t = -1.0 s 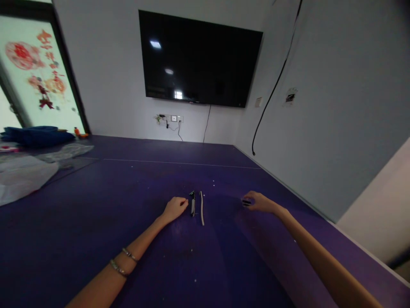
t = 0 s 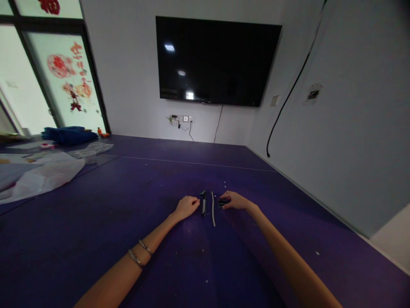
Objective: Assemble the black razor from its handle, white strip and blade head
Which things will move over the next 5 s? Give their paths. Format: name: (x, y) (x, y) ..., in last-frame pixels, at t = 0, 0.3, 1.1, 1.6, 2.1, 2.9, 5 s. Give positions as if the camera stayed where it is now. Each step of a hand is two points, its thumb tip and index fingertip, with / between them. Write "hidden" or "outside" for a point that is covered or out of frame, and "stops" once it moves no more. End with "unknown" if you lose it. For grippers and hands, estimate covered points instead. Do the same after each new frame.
black razor handle: (204, 204) (204, 204) (204, 204) (204, 204) (204, 204) (204, 205) (183, 198)
small black razor blade head: (202, 193) (202, 193) (202, 193) (202, 193) (202, 193) hidden (190, 190)
left hand: (199, 200)/(196, 209) (199, 200)/(196, 209) (181, 191)/(180, 187) (182, 194)/(181, 188) (181, 194)/(181, 188) (206, 198)/(202, 198) (190, 188)/(188, 190)
right hand: (223, 208)/(219, 199) (224, 208)/(219, 197) (244, 206)/(241, 201) stops

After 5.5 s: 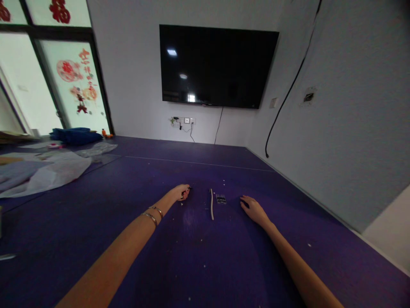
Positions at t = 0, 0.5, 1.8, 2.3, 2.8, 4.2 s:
black razor handle: (183, 195) (183, 195) (199, 191) (207, 189) (206, 192) (210, 189)
white strip: (212, 204) (212, 204) (212, 204) (212, 204) (213, 206) (222, 182)
left hand: (190, 187)/(188, 190) (192, 186)/(188, 189) (202, 183)/(204, 187) (212, 185)/(209, 185) (213, 190)/(207, 186) (215, 192)/(208, 188)
right hand: (241, 203)/(239, 199) (241, 203)/(239, 198) (242, 203)/(239, 198) (213, 202)/(217, 210) (213, 206)/(214, 211) (234, 184)/(232, 184)

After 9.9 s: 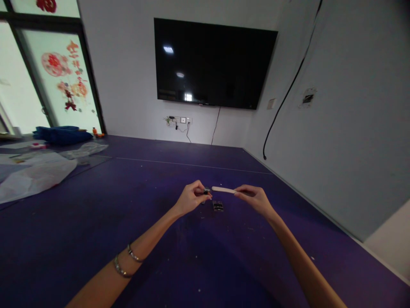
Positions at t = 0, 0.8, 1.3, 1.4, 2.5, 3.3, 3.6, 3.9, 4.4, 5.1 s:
white strip: (227, 190) (225, 191) (225, 192) (225, 192) (224, 189) (225, 188) (226, 189) (225, 188) (229, 188) (231, 173)
left hand: (211, 198)/(203, 194) (212, 199)/(205, 195) (212, 200)/(205, 196) (212, 200)/(205, 196) (213, 200)/(205, 196) (213, 199)/(204, 194) (214, 200)/(205, 195) (214, 200)/(206, 196) (214, 199)/(205, 195) (213, 195)/(212, 191)
right hand: (236, 194)/(235, 193) (235, 194)/(234, 193) (234, 195)/(232, 194) (235, 194)/(233, 194) (236, 192)/(234, 192) (239, 192)/(237, 191) (239, 193)/(236, 192) (239, 192)/(236, 192) (241, 193)/(239, 193) (239, 186)/(234, 179)

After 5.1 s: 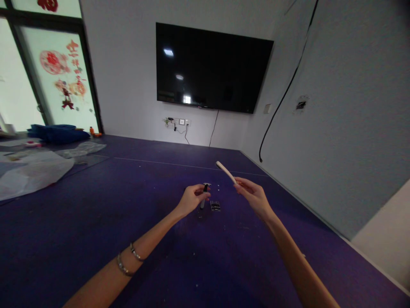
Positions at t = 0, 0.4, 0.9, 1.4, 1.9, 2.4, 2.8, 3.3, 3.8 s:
black razor handle: (204, 197) (201, 194) (199, 189) (200, 189) (202, 189) (201, 188) (202, 188) (203, 189) (205, 189)
white strip: (228, 174) (223, 183) (216, 197) (216, 198) (214, 199) (213, 201) (212, 203) (215, 201) (215, 201)
left hand: (211, 194)/(210, 191) (208, 191)/(207, 190) (199, 187)/(203, 190) (201, 188)/(202, 191) (202, 190)/(204, 191) (202, 189)/(204, 190) (202, 190)/(204, 190) (204, 191)/(205, 191) (205, 192)/(207, 193)
right hand: (236, 186)/(231, 179) (231, 195)/(227, 190) (219, 205)/(218, 204) (216, 209)/(214, 205) (215, 213)/(213, 202) stops

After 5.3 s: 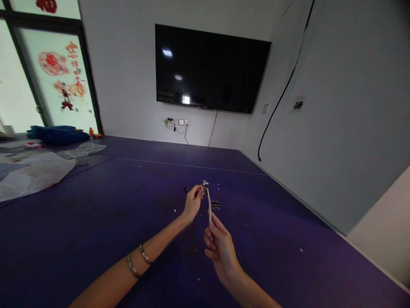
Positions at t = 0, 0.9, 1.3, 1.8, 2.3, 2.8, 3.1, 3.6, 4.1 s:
black razor handle: (204, 188) (203, 188) (204, 191) (206, 192) (206, 191) (206, 198) (209, 200) (206, 196) (200, 190)
white strip: (209, 208) (238, 177) (222, 189) (222, 189) (222, 191) (223, 188) (222, 191) (225, 188) (214, 184)
left hand: (204, 189)/(206, 190) (207, 191)/(205, 190) (205, 193)/(208, 194) (207, 193)/(209, 195) (209, 192)/(210, 194) (212, 193)/(212, 195) (212, 194)/(213, 196) (211, 191)/(211, 194) (205, 189)/(205, 191)
right hand: (210, 222)/(209, 211) (238, 180)/(238, 194) (230, 187)/(237, 200) (229, 188)/(236, 201) (229, 189)/(235, 202) (229, 188)/(232, 202) (228, 190)/(231, 204) (231, 189)/(233, 203) (214, 191)/(210, 192)

